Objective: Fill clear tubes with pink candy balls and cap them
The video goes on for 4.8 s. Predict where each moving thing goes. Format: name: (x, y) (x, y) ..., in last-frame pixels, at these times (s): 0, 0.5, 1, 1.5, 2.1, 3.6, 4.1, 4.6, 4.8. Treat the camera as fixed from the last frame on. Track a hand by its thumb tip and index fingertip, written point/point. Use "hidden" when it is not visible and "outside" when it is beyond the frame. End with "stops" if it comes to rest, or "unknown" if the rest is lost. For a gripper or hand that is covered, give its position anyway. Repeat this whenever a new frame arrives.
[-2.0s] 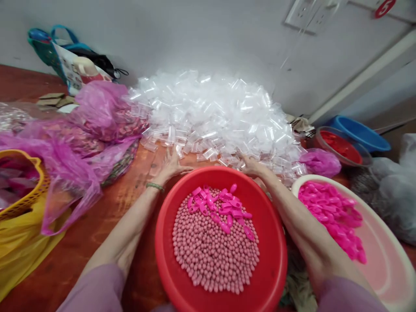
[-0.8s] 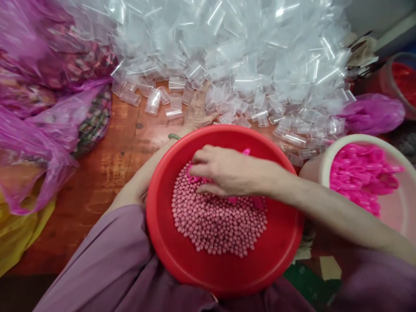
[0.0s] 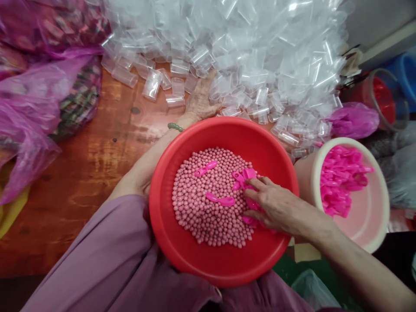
bunch of pink plastic caps: (250, 196) (257, 205) (256, 209) (254, 203) (248, 203) (248, 195) stops
handful of clear plastic tubes: hidden hidden hidden hidden hidden (252, 102) (246, 98) (247, 98) (259, 88)
right hand: (243, 204)/(243, 195) (226, 171)/(226, 175) (230, 189)/(225, 188) (203, 163)/(211, 151) (199, 168)/(203, 160) (277, 134)/(298, 119) (241, 128)/(270, 92) (248, 100)/(257, 82) (260, 92)/(267, 68)

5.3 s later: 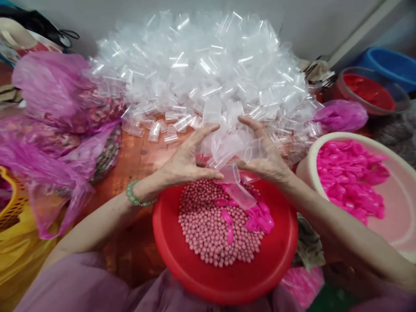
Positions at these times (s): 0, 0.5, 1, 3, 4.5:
handful of clear plastic tubes: (228, 152) (210, 175) (222, 194) (214, 182) hidden
handful of clear plastic tubes: hidden hidden hidden (220, 112) (216, 188)
left hand: (225, 177)/(223, 124) (194, 187)/(216, 160) (208, 196)/(233, 173) (228, 131)/(223, 97) (202, 192)/(209, 165)
right hand: (233, 163)/(236, 119) (213, 194)/(209, 147) (234, 215)/(222, 176) unknown

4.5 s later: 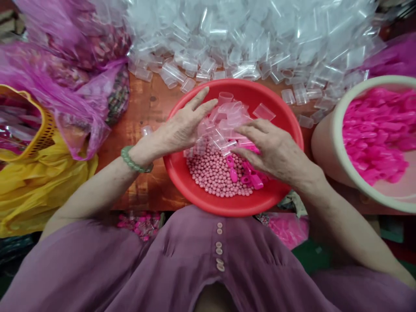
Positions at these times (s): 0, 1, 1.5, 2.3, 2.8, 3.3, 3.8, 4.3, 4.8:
handful of clear plastic tubes: (224, 124) (212, 125) stops
clear plastic tube: hidden (196, 166) (208, 155) (200, 170) (191, 165) (194, 167) (198, 170) (189, 155) (189, 161)
left hand: (210, 128)/(220, 102) (178, 161)/(182, 134) (180, 155)/(185, 134) (190, 179)/(197, 148) (198, 173)/(203, 156) (206, 174)/(210, 157) (214, 181)/(221, 161) (194, 167)/(196, 145) (196, 172)/(204, 156)
right hand: (232, 147)/(229, 127) (197, 178)/(190, 159) (213, 160)/(212, 163) (203, 181)/(189, 173) (200, 176)/(191, 172) (200, 185)/(198, 162) (199, 175)/(206, 167) (204, 173)/(207, 158) (231, 170)/(232, 166)

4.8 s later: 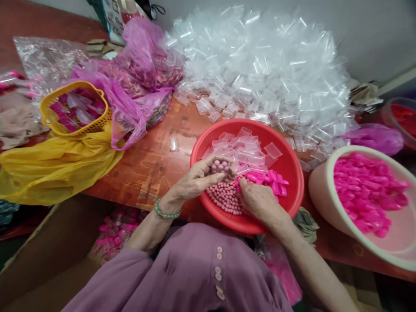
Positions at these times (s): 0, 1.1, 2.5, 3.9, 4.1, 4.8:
clear plastic tube: (222, 168) (220, 169) (222, 162) stops
pink plastic cap: (242, 181) (238, 170) (248, 159) (239, 174) (241, 172) (255, 164)
left hand: (227, 177)/(234, 167) (232, 179)/(230, 162) (229, 171)/(233, 161) (225, 175)/(230, 155) (218, 181)/(230, 152) (225, 166)/(229, 161)
right hand: (240, 190)/(241, 188) (246, 181)/(239, 174) (249, 160)/(248, 151) (227, 187)/(224, 187) (226, 179)/(223, 180) (240, 161)/(241, 159)

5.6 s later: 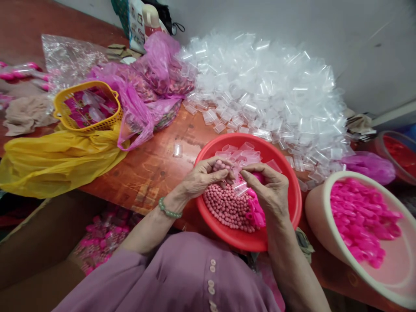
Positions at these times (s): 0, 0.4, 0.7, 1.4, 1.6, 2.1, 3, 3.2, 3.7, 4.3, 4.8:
clear plastic tube: (223, 171) (220, 169) (220, 168) (223, 171) (223, 169) (226, 170) (222, 172) (224, 174) (224, 173) (224, 179) (183, 179)
pink plastic cap: (256, 177) (248, 171) (242, 167) (228, 157) (223, 158) (225, 157) (223, 160) (225, 163) (227, 161) (225, 166) (184, 168)
left hand: (233, 174)/(235, 170) (229, 179)/(232, 165) (224, 183)/(230, 164) (227, 177)/(233, 169) (229, 176)/(234, 169) (233, 177)/(242, 165) (228, 171)/(229, 172) (230, 173)/(232, 174) (223, 156)/(230, 173) (223, 159)/(231, 167) (185, 154)/(200, 159)
right hand: (242, 173)/(242, 171) (226, 193)/(227, 196) (225, 190)/(223, 194) (224, 155)/(227, 151) (223, 154)/(226, 151) (228, 154)/(230, 151) (214, 180)/(221, 152) (218, 180)/(223, 155) (214, 179)/(221, 154) (214, 185)/(220, 160) (234, 176)/(237, 154)

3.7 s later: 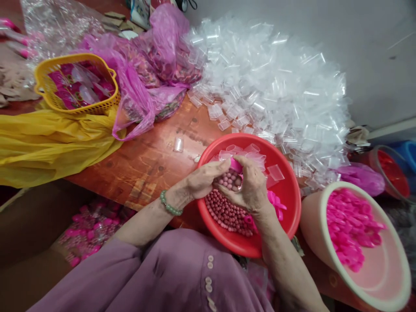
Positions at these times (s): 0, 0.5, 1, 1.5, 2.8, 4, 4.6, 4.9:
clear plastic tube: (231, 178) (230, 182) (188, 182) hidden hidden hidden hidden hidden
pink plastic cap: (236, 165) (232, 169) (191, 170) hidden hidden hidden hidden hidden
clear plastic tube: hidden hidden hidden (240, 185) (240, 197) (242, 203) (232, 189) (230, 186)
pink plastic cap: hidden hidden hidden hidden hidden (253, 190) (239, 184) (252, 187)
left hand: (235, 160)/(238, 177) (230, 161)/(238, 170) (194, 155)/(209, 160) (98, 218)/(91, 230) (230, 208)/(233, 179) (250, 211)/(250, 204) (240, 194)/(239, 189) (240, 192)/(238, 187)
right hand: (218, 182)/(230, 157) (218, 188)/(228, 163) (241, 181)/(246, 158) (242, 191)/(237, 193) (237, 210)/(227, 192) (260, 190)/(257, 189) (241, 187)/(238, 176) (256, 190)/(248, 187)

